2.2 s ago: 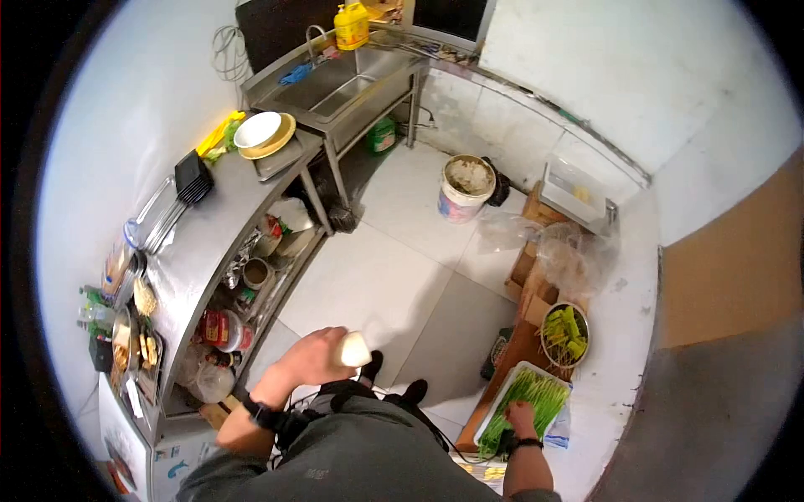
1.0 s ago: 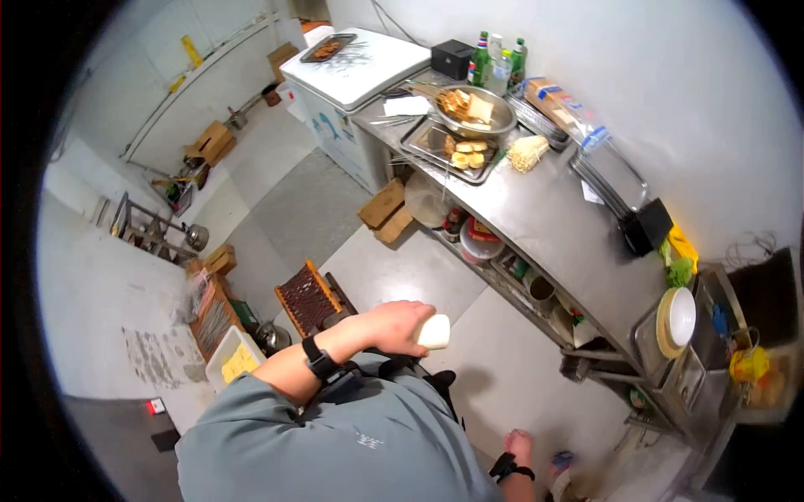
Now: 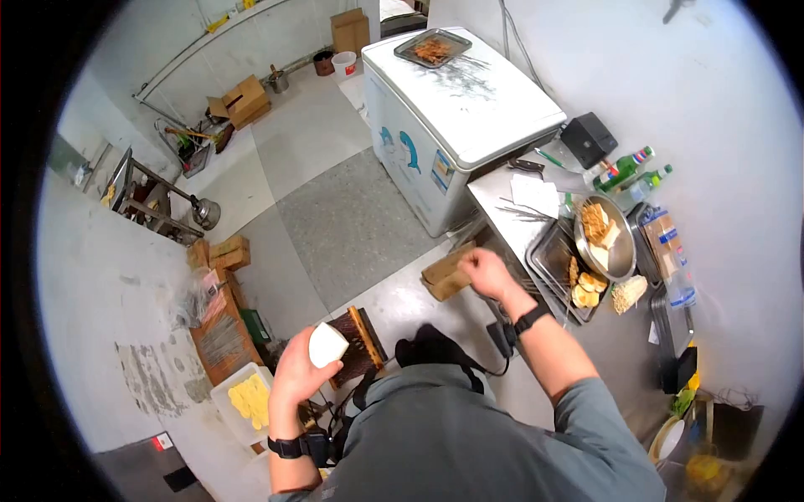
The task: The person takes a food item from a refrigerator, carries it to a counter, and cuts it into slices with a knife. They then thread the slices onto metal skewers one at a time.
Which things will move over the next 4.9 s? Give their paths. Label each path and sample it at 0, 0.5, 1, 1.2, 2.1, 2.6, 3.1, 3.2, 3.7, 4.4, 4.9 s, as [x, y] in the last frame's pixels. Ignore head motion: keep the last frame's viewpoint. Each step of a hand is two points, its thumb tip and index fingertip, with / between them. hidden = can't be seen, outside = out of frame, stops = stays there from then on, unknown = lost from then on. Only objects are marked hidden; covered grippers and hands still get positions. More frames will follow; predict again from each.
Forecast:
white steamed bun: [327, 345] [296, 181] [373, 85] [407, 75] [476, 100] stops
cleaver with wooden handle: [551, 174] [551, 174] [551, 174] [551, 174] [556, 168] [549, 130] [478, 94] stops
left hand: [339, 364]/[317, 328] [305, 192]/[289, 172] [374, 88]/[371, 79] [402, 77]/[409, 72] [469, 106]/[485, 94] [465, 97]/[475, 90] stops
right hand: [462, 261]/[467, 258] [460, 116]/[478, 112] [452, 88]/[460, 84] [499, 109]/[500, 116] [539, 162]/[551, 174] [530, 131]/[542, 136] [465, 101]/[471, 104] [464, 99]/[471, 102] [459, 98]/[467, 101] stops

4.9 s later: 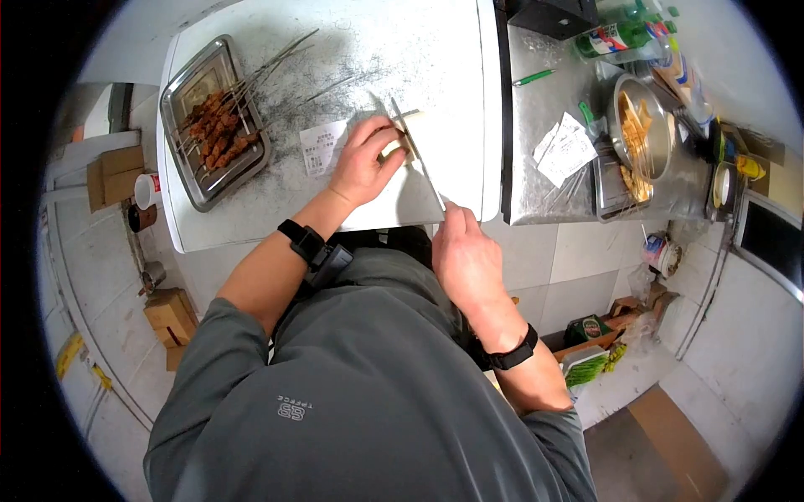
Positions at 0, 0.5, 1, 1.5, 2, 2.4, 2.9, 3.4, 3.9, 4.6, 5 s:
cleaver with wooden handle: [418, 154] [419, 156] [418, 150] [409, 129] [399, 122] [397, 128] [396, 127] [412, 154] [404, 136] [435, 195] [447, 205]
left hand: [401, 149]/[398, 132] [364, 119]/[365, 113] [400, 141]/[397, 124] [399, 140]/[398, 128] [400, 139]/[397, 126] [400, 142]/[396, 131] [399, 137]/[395, 127] [402, 137]/[396, 125] [402, 139]/[395, 126] [405, 159]/[391, 124] [391, 163]/[376, 128]
right hand: [445, 228]/[451, 208] [445, 229]/[450, 210] [446, 230]/[451, 208] [436, 206]/[441, 196] [433, 201]/[437, 189] [430, 197]/[437, 186] [429, 191]/[436, 183] [436, 208]/[444, 203] [431, 198]/[435, 188] [468, 259]/[472, 250] [477, 268]/[481, 253]

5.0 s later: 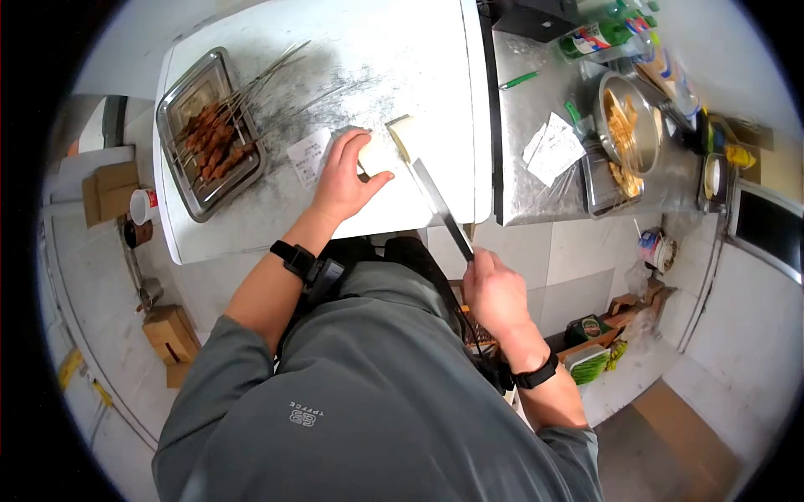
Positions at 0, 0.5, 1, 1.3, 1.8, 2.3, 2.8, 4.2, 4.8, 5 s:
cleaver with wooden handle: [440, 206] [396, 187] [391, 187] [391, 188] [390, 188] [380, 180] [380, 179] [370, 158] [376, 164] [370, 157]
left hand: [384, 168]/[368, 134] [370, 162]/[363, 147] stops
right hand: [472, 266]/[476, 251] [430, 249]/[432, 234] [425, 250]/[428, 234] [425, 250]/[427, 236] [425, 249]/[426, 236] [410, 234]/[413, 229] [410, 233]/[412, 226] [402, 217]/[406, 208] stops

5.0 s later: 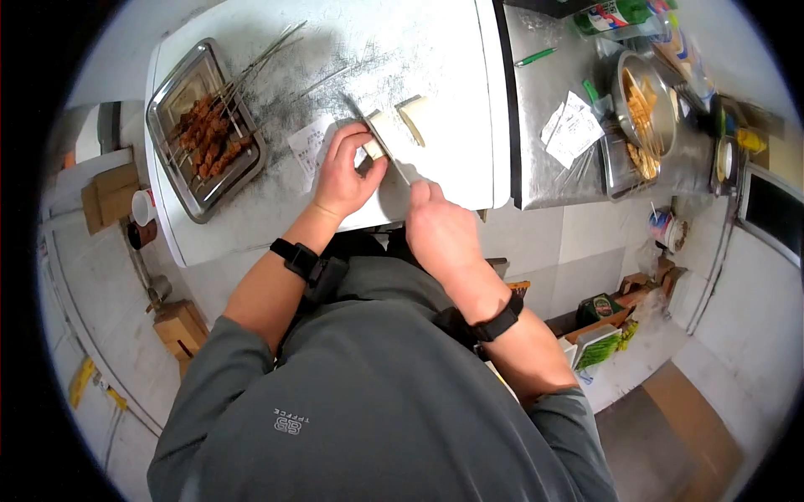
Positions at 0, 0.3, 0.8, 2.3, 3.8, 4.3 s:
white steamed bun: [383, 137] [384, 135] [382, 137] [399, 132] [417, 130] [419, 123]
cleaver with wooden handle: [381, 143] [393, 157] [413, 186] [492, 166] [450, 142] [446, 141]
left hand: [383, 156]/[369, 133] [383, 154]/[369, 131] [383, 155]/[367, 133] [410, 157]/[389, 107] [430, 136]/[422, 111] [426, 136]/[422, 108]
right hand: [420, 207]/[424, 198] [429, 218]/[431, 209] [459, 249]/[461, 243] [518, 232]/[522, 222] [486, 212]/[488, 200] [486, 210]/[487, 200]

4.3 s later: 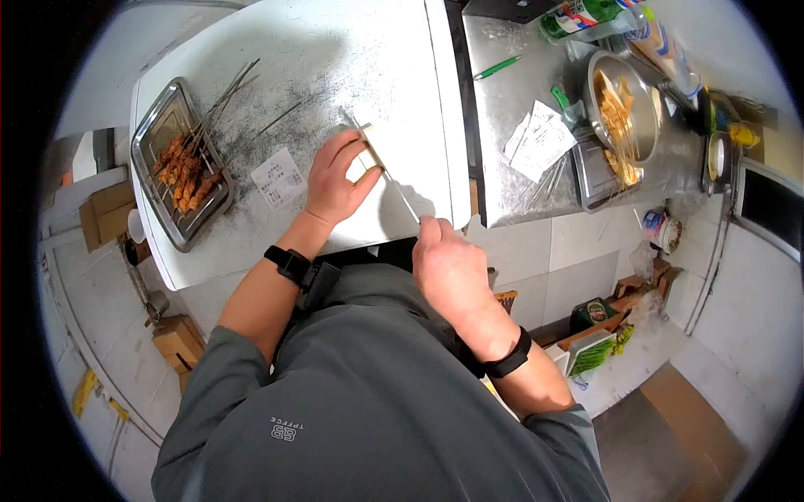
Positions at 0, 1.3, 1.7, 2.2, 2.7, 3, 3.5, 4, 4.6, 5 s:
white steamed bun: [366, 154] [364, 158] [362, 159] [361, 159] [362, 157] [363, 156] [377, 149] [332, 139] [395, 203] [513, 292]
cleaver with wooden handle: [387, 173] [357, 125] [359, 126] [364, 131] [388, 167] [431, 217] [519, 175] [531, 97] stops
left hand: [375, 165]/[367, 140] [373, 161]/[364, 142] [372, 162]/[363, 143] [373, 163]/[362, 145] [373, 165]/[362, 146] [377, 169]/[358, 133] [390, 164]/[370, 121] [333, 104]/[338, 112] [389, 153]/[423, 169] [530, 267]/[525, 267]
right hand: [430, 240]/[430, 229] [399, 193]/[404, 187] [401, 191]/[404, 186] [405, 199]/[409, 189] [421, 223]/[424, 213] [479, 280]/[481, 270] [524, 197]/[516, 203] [525, 105]/[520, 108] [435, 253]/[477, 211] [501, 322]/[527, 295]

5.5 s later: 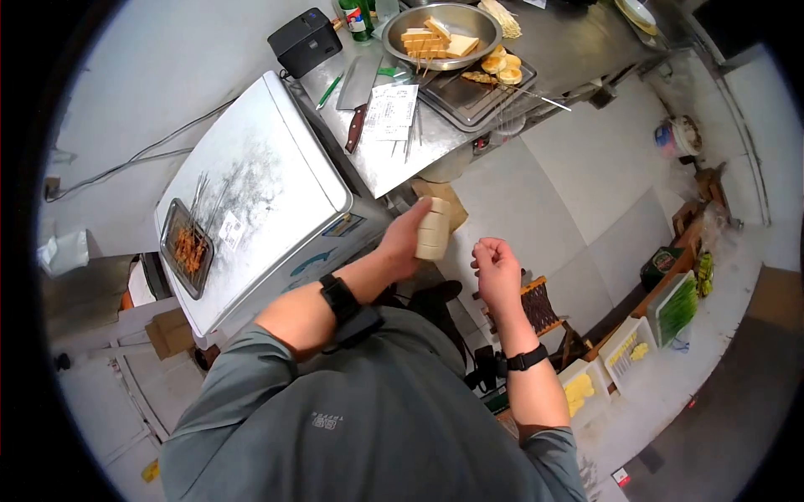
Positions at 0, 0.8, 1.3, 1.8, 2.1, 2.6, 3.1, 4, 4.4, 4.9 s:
white steamed bun: [432, 228] [304, 205] [307, 201] [300, 194] [307, 195] [309, 194] [321, 195] [329, 191] [321, 187] [335, 187]
bunch of bare metal skewers: [412, 132] [416, 129] [411, 128] [415, 129] [413, 127] [398, 127] [410, 161] [418, 150] [419, 123] [420, 120]
left hand: [424, 196]/[442, 210] [298, 176]/[321, 187] [302, 175]/[323, 183] [297, 170]/[317, 176] [305, 171]/[324, 179] [307, 168]/[326, 177] [318, 169]/[338, 179] [325, 163]/[346, 177] [320, 163]/[340, 171] [334, 160]/[351, 168]
right hand: [475, 242]/[478, 241] [408, 149]/[418, 155] [405, 154]/[416, 159] [413, 153]/[426, 156] [409, 150]/[420, 156] [399, 159]/[398, 161] [426, 212]/[421, 215] [429, 197]/[426, 199] [426, 155]/[433, 155] [387, 177]/[408, 165]

